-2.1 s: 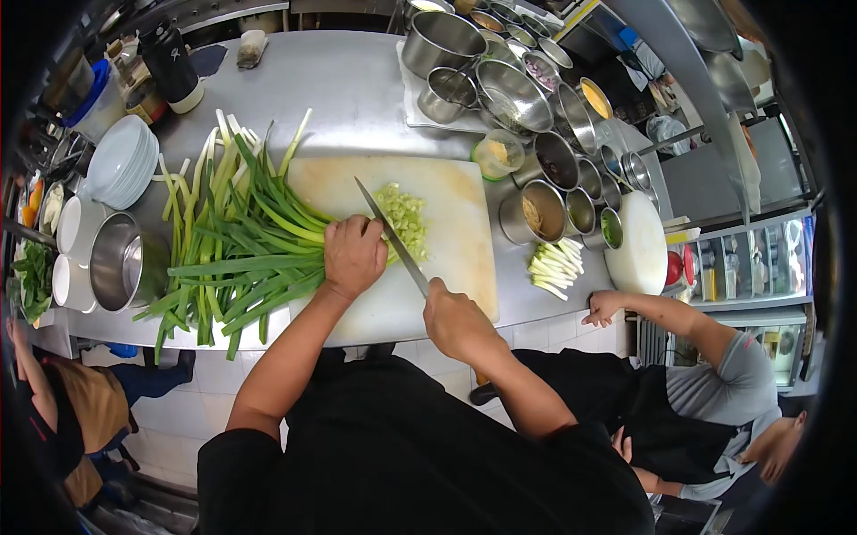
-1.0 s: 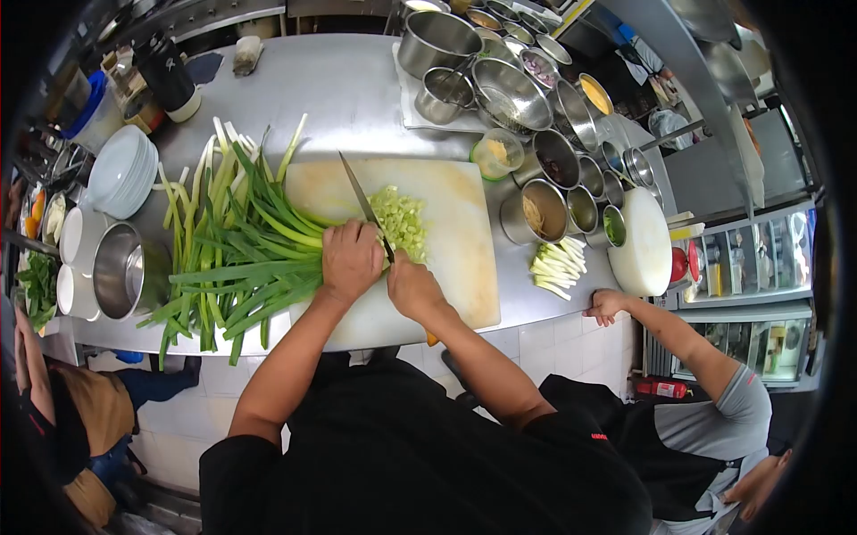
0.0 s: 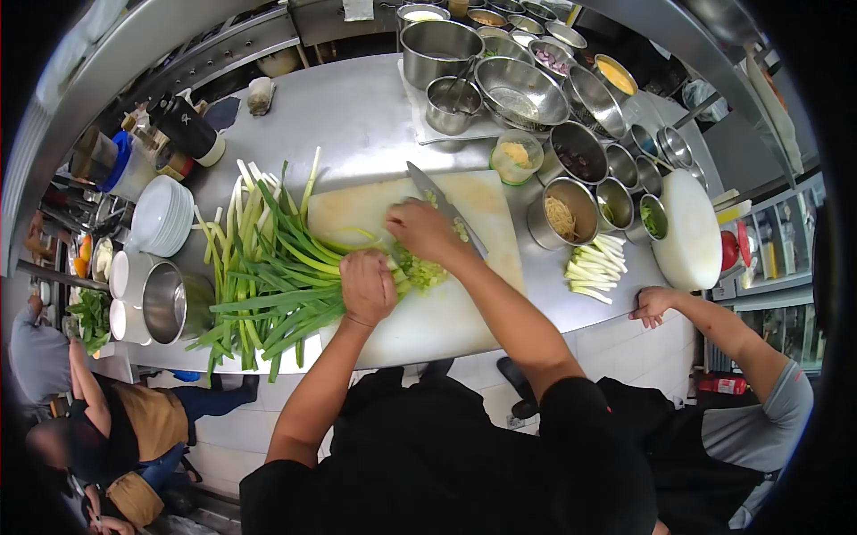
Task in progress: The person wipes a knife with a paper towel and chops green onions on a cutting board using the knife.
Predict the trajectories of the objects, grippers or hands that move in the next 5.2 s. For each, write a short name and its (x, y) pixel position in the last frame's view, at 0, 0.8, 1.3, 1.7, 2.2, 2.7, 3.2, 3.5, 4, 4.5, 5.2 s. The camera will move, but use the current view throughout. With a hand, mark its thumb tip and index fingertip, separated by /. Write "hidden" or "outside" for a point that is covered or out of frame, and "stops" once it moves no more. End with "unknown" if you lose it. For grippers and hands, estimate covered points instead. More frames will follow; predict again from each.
bunch of green onions: (297, 280) (301, 279) (297, 283) (296, 286) (296, 281) (296, 281) (296, 283) (297, 287) (290, 294) (284, 296) (283, 299)
left hand: (384, 268)/(384, 260) (382, 271)/(382, 255) (383, 261)/(382, 249) (381, 263)/(380, 249) (381, 264)/(380, 250) (381, 264)/(380, 250) (382, 263)/(379, 243) (386, 260)/(375, 240) (362, 236)/(329, 212) (363, 318)/(345, 258) (363, 308)/(346, 262)
right hand: (390, 227)/(397, 226) (380, 249)/(368, 248) (388, 247)/(373, 237) (364, 231)/(351, 224) (363, 240)/(354, 233) (360, 252)/(357, 246) (389, 252)/(376, 216) (388, 315)/(357, 234) (384, 314)/(359, 249) (391, 306)/(358, 257) (384, 289)/(365, 264)

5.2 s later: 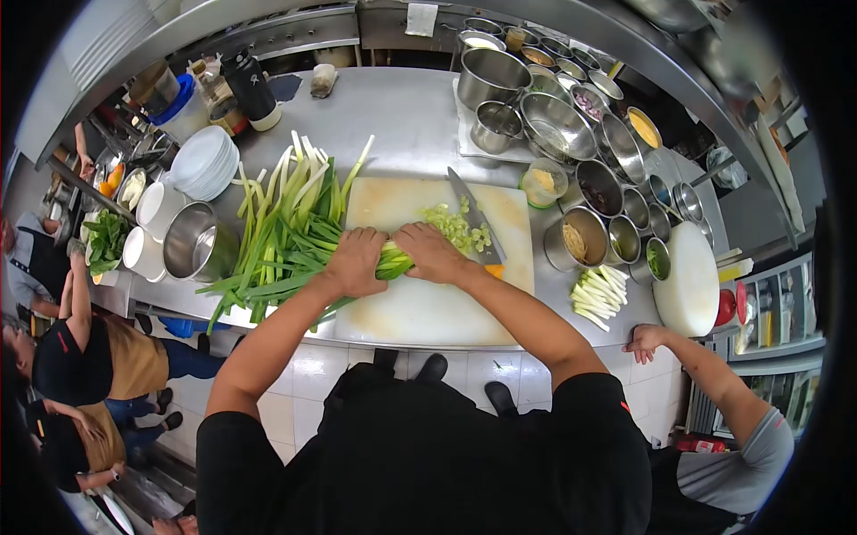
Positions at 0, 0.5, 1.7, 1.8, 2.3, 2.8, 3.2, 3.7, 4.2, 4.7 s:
chef's knife with orange handle: (481, 234) (481, 234) (490, 248) (489, 248) (441, 268) (443, 287) (427, 256) (439, 282) (427, 252) (433, 280)
bunch of green onions: (313, 259) (320, 250) stops
left hand: (386, 284)/(380, 239) (436, 273)/(405, 220) (406, 251)/(402, 242) (405, 252)/(403, 240) (405, 254)/(411, 240) (406, 256)/(414, 240) (405, 256)/(415, 239) (403, 257)/(411, 240) stops
right hand: (408, 271)/(397, 244) (406, 263)/(401, 241) (494, 284)/(504, 261) (495, 286)/(502, 269) (452, 302)/(460, 303) (455, 332)/(467, 334) (435, 294)/(440, 291) (450, 322)/(460, 326) (432, 286)/(439, 284) (440, 326)/(450, 326)

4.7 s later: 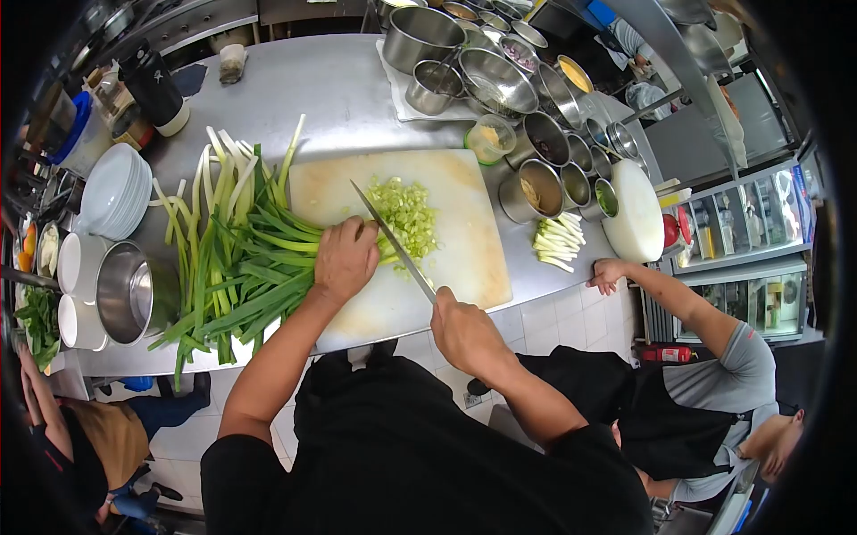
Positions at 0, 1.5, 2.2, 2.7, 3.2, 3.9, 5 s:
chef's knife with orange handle: (410, 263) (391, 238) (381, 237) (380, 253) (380, 251) (378, 253) (356, 239)
right hand: (438, 313)/(447, 311) (412, 275)/(417, 272) (403, 275)/(407, 271) (409, 297)/(414, 291) (413, 293)/(419, 288) (411, 297)/(417, 290) (379, 284)/(386, 280)

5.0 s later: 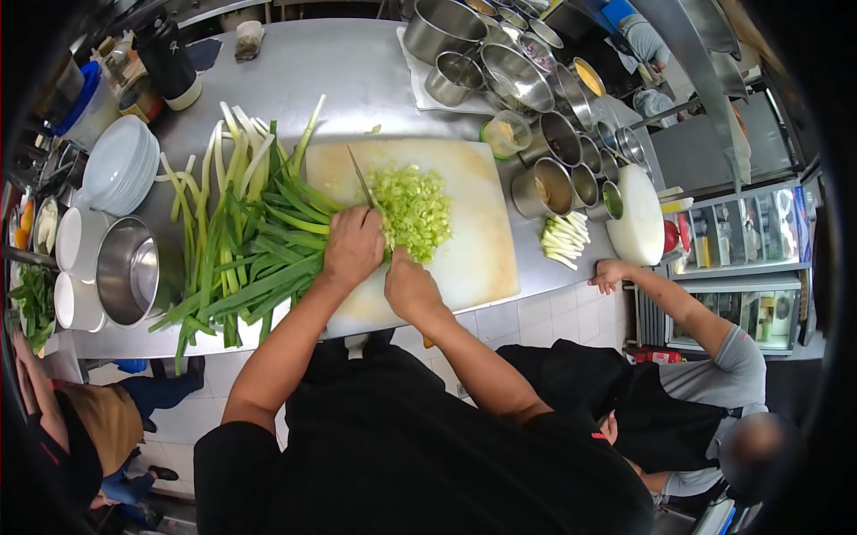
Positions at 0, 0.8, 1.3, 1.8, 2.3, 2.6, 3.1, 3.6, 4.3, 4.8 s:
chef's knife with orange handle: (380, 223) (378, 220) (447, 232) (490, 213) (505, 250) stops
pile of chopped green onions: (414, 211) (414, 211) (451, 219) (443, 222) stops
right hand: (394, 270)/(400, 267) (393, 264)/(398, 262) (436, 256)/(439, 259) (471, 245)/(486, 235) (373, 178)/(370, 175) (338, 189)/(336, 185) (393, 177)/(393, 179) (363, 127)/(365, 122) (396, 156)/(399, 155) (370, 135)/(367, 129)

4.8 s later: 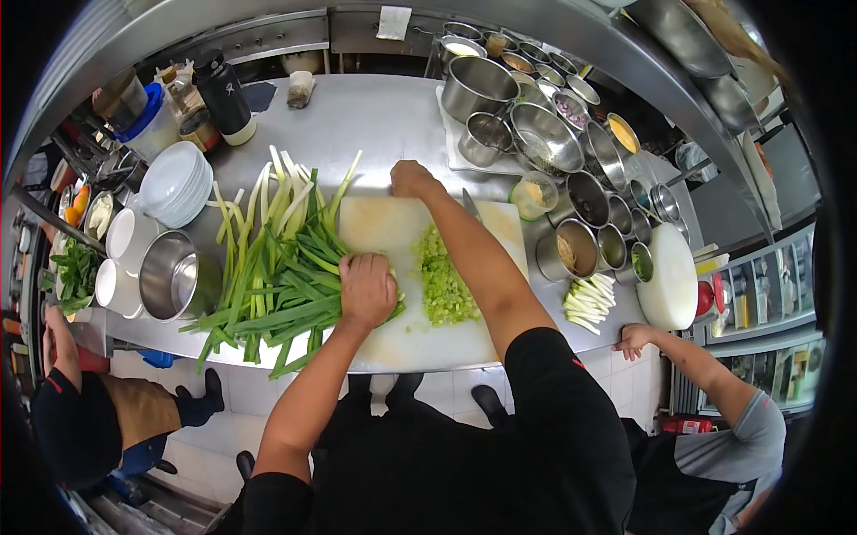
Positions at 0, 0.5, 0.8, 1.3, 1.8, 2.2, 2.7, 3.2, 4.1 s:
bunch of green onions: (304, 282) (305, 284) (306, 288) (304, 292) (301, 293) (299, 292) (300, 299) (296, 313) (297, 306)
left hand: (388, 274)/(386, 265) (387, 273)/(386, 265) (387, 274)/(385, 268) (387, 274)/(385, 268) (392, 275)/(388, 261) (371, 248)/(370, 245) (356, 331)/(362, 262) (363, 327)/(372, 298) (396, 310)/(392, 281)
right hand: (402, 191)/(400, 185) (408, 176)/(407, 172) (428, 224)/(421, 221) (412, 332)/(412, 333) (384, 324)/(380, 259) (373, 326)/(372, 247) (373, 321)/(371, 261) (382, 326)/(384, 294) (386, 317)/(388, 291)

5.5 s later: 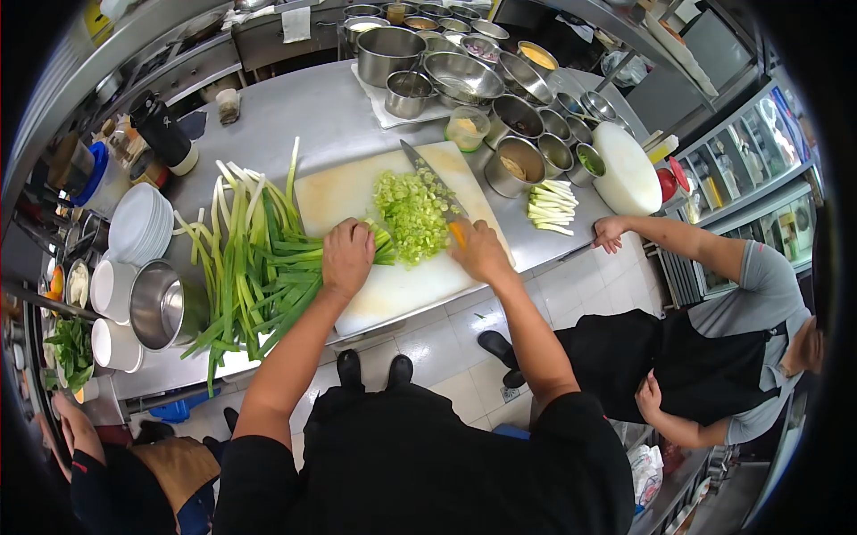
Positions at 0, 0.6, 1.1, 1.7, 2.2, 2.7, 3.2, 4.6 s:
chef's knife with orange handle: (449, 203) (437, 220) (411, 262) (400, 234) (386, 232) (397, 255) (395, 241) (392, 237)
right hand: (457, 247)/(462, 224) (450, 255)/(449, 242) (429, 297)/(441, 298) (415, 265)/(422, 264) (397, 264)/(404, 263) (415, 288)/(422, 287) (406, 269)/(415, 267) (404, 260)/(408, 256)

